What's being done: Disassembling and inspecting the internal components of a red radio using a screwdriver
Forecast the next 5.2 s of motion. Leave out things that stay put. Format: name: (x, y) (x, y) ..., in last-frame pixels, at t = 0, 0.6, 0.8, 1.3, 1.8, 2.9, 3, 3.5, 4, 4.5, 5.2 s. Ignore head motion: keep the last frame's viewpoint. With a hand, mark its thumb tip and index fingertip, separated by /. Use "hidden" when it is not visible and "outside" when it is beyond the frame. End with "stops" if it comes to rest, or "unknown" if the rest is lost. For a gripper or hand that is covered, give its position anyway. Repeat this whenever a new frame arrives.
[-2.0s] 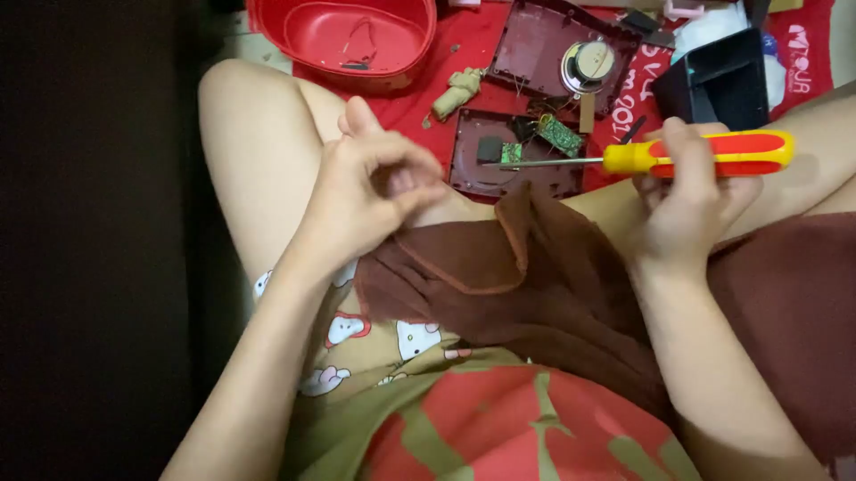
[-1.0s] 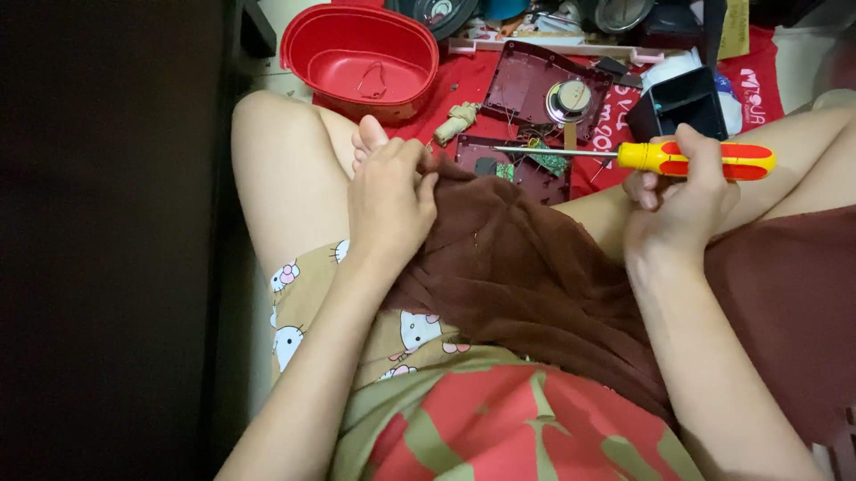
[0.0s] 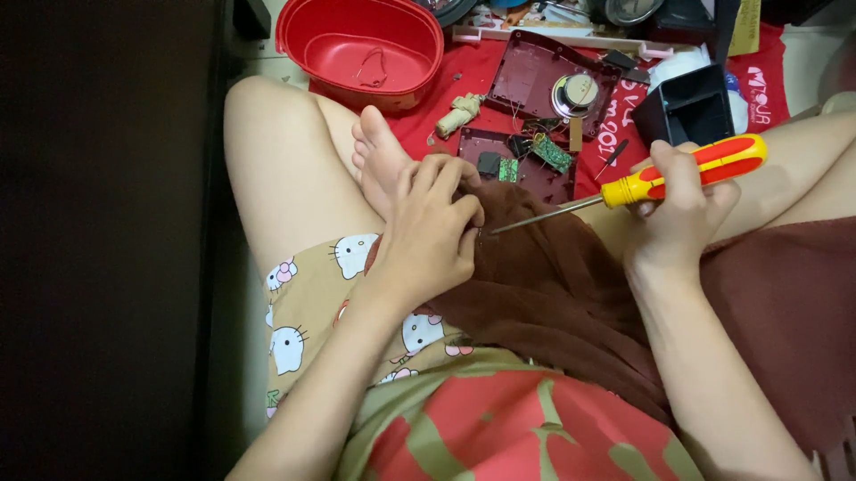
yellow and red screwdriver: (631, 188) (630, 193) (634, 192) (634, 192) (634, 190) (662, 163) (667, 163) (659, 162) (647, 159) (622, 159) (627, 154)
small silver screw: (479, 234) (479, 234) (479, 234) (479, 234) hidden (477, 147) (478, 148) (473, 150) (468, 147) (457, 150) (465, 150)
left hand: (472, 228)/(472, 226) (462, 237)/(467, 224) (463, 243)/(465, 235) (470, 233)/(473, 228) (479, 237)/(479, 229) (464, 154)/(474, 157) (471, 153)/(480, 155) (464, 150)/(475, 150) (457, 145)/(473, 145) (446, 148)/(430, 149) (455, 158)/(466, 154)
right hand: (673, 148)/(692, 157) (671, 156)/(684, 157) (677, 154)/(685, 157) (677, 151)/(694, 156) (677, 149)/(693, 155) (712, 132)/(714, 157) (718, 131)/(719, 156) (712, 130)/(715, 153) (702, 125)/(700, 149) (673, 130)/(673, 145) (686, 124)/(676, 139)

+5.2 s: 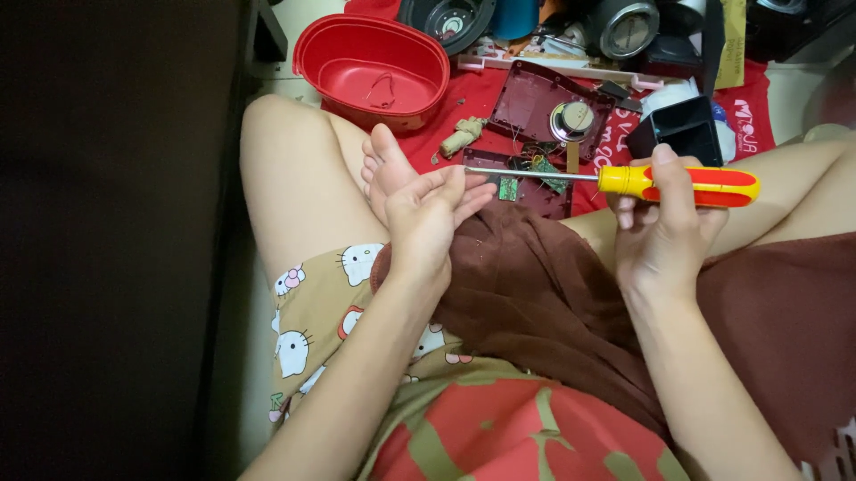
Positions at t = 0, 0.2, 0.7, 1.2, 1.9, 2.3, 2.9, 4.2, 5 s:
yellow and red screwdriver: (615, 179) (615, 175) (621, 164) (623, 162) (603, 149) (566, 126) (542, 125) (532, 139) (534, 105)
small silver screw: (465, 168) (466, 176) (468, 182) (469, 176) (494, 176) hidden hidden hidden hidden
left hand: (456, 175)/(465, 172) (455, 179)/(461, 178) (459, 186)/(461, 186) (447, 173)/(462, 177) (410, 166)/(408, 167) (413, 169)/(411, 165) (415, 163)/(417, 163) (423, 158)/(421, 157) (429, 162)/(426, 164)
right hand: (667, 155)/(658, 168) (666, 144)/(663, 154) (664, 146)/(651, 140) (677, 139)/(666, 141) (618, 125)/(624, 139) (563, 106)/(575, 114) (536, 109)/(538, 106) (523, 134)/(533, 130) (512, 89)/(542, 93)

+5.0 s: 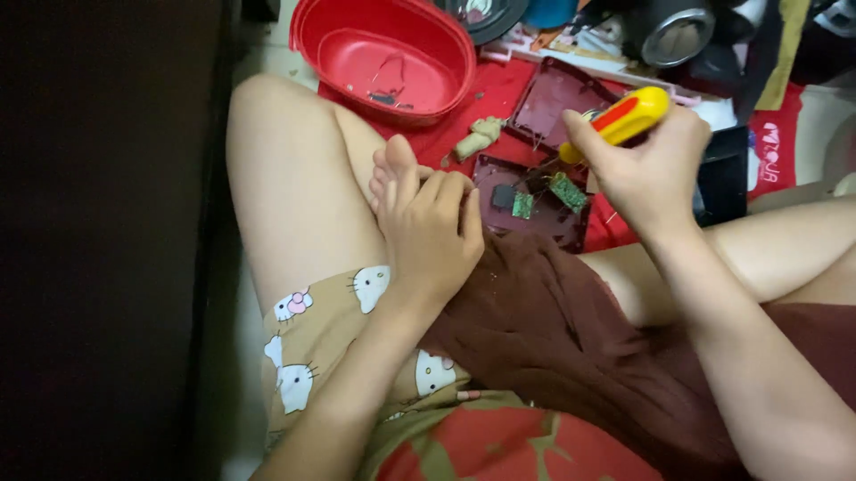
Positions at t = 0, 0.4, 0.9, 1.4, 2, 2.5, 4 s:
yellow and red screwdriver: (594, 139) (583, 128) (582, 137) (571, 149) (575, 151) (565, 153) (564, 158)
left hand: (470, 193)/(467, 196) (571, 173)/(552, 128) (572, 173)/(566, 145) (565, 178)/(560, 145) (565, 179)/(571, 154) (562, 177)/(559, 153) (565, 183)/(551, 167)
right hand: (572, 118)/(604, 126) (554, 107)/(585, 133) (597, 154)/(599, 108) (599, 153)/(607, 125) (570, 148)/(633, 124) (602, 156)/(619, 130) (586, 152)/(627, 141)

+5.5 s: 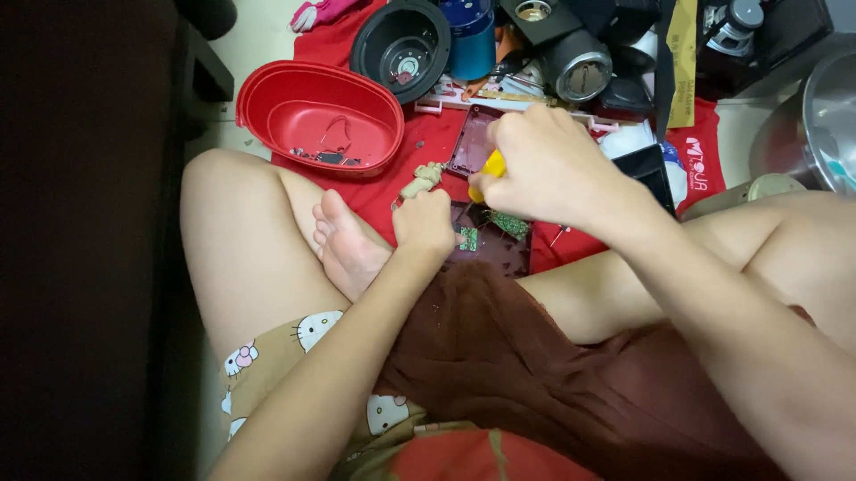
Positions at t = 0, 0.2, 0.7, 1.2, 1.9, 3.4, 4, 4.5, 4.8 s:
yellow and red screwdriver: (487, 176) (486, 180) (487, 179) (557, 170) (608, 207) (635, 229) (629, 234) (594, 250) (593, 251)
small silver screw: hidden hidden hidden hidden (475, 170) (496, 215) (491, 226) (458, 268) (458, 273)
left hand: (456, 241)/(437, 213) (457, 241)/(437, 212) (456, 240)/(437, 213) (453, 241)/(433, 206) (465, 235)/(468, 200) (448, 310)/(445, 307) (416, 278)/(420, 278) (426, 299)/(405, 278) (439, 307)/(416, 282)
right hand: (485, 181)/(502, 165) (485, 186)/(491, 158) (490, 190)/(503, 164) (576, 150)/(601, 175) (676, 203)/(679, 223) (743, 229)/(694, 208) (737, 232)/(687, 206) (664, 231)/(639, 210) (664, 229)/(642, 215)

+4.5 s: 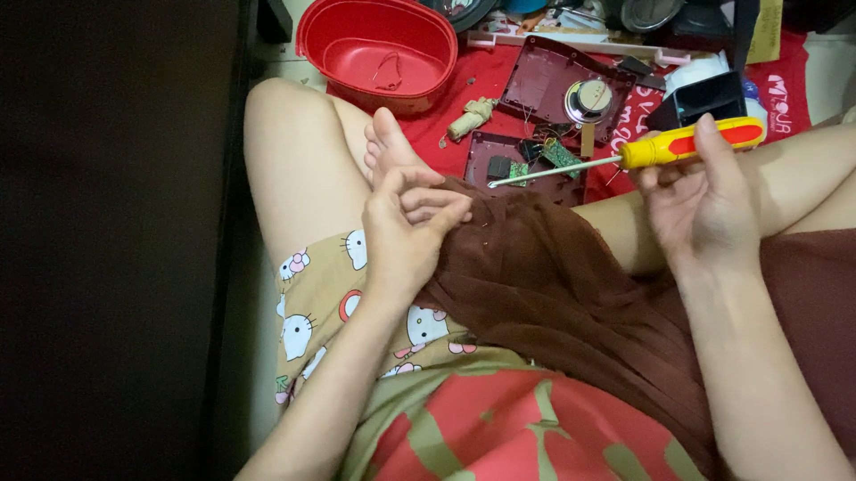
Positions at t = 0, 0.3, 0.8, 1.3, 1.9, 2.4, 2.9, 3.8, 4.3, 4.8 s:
yellow and red screwdriver: (633, 156) (631, 158) (627, 161) (625, 163) (623, 165) (618, 166) (622, 163) (574, 169) (556, 175) (551, 174)
small silver screw: (491, 184) (491, 188) (488, 199) (488, 202) (486, 206) (481, 205) (485, 199) hidden hidden hidden
left hand: (459, 208)/(440, 186) (472, 212)/(450, 183) (481, 212)/(458, 177) (480, 217)/(460, 176) (477, 218)/(464, 183) (479, 218)/(466, 186) (470, 227)/(454, 184) (454, 203)/(457, 189) stops
right hand: (709, 122)/(683, 112) (709, 121)/(685, 115) (699, 124)/(686, 115) (696, 125)/(683, 116) (688, 131)/(681, 122) (685, 130)/(674, 119) (689, 130)/(680, 120) (584, 165)/(606, 149) (558, 171)/(578, 151) (557, 172)/(574, 152)

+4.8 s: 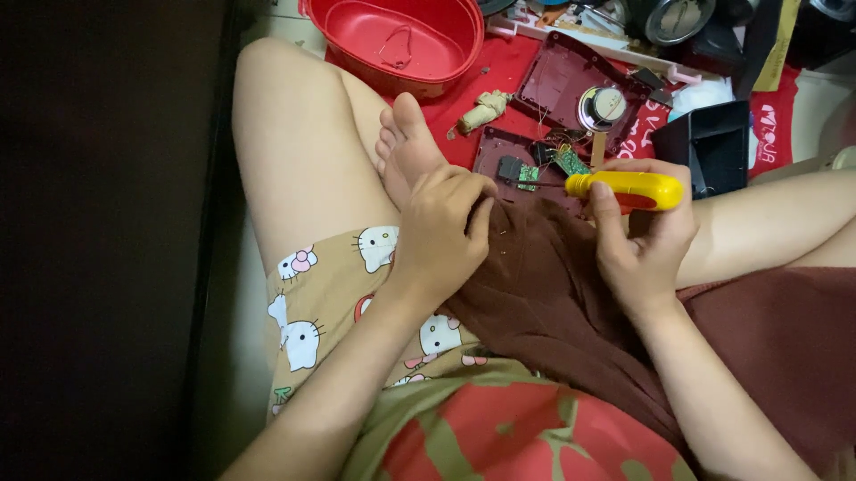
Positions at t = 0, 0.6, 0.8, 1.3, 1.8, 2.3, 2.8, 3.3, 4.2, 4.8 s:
yellow and red screwdriver: (595, 187) (583, 178) (582, 166) (576, 139) (561, 133) (555, 153) (560, 154) (557, 155) (555, 145) (550, 162)
left hand: (487, 205)/(493, 195) (486, 197)/(495, 199) (486, 197)/(494, 200) (550, 174)/(552, 112) (544, 168)/(548, 127) (555, 176)/(552, 142) (546, 185)/(562, 157) (540, 184)/(557, 162) (543, 177)/(548, 156) (485, 195)/(485, 185)
right hand: (601, 186)/(625, 168) (574, 173)/(605, 155) (580, 160)/(606, 142) (533, 134)/(596, 132) (583, 160)/(580, 64) (611, 169)/(597, 127) (560, 139)/(619, 135) (554, 142)/(618, 146) (549, 133)/(617, 129) (586, 196)/(560, 148)

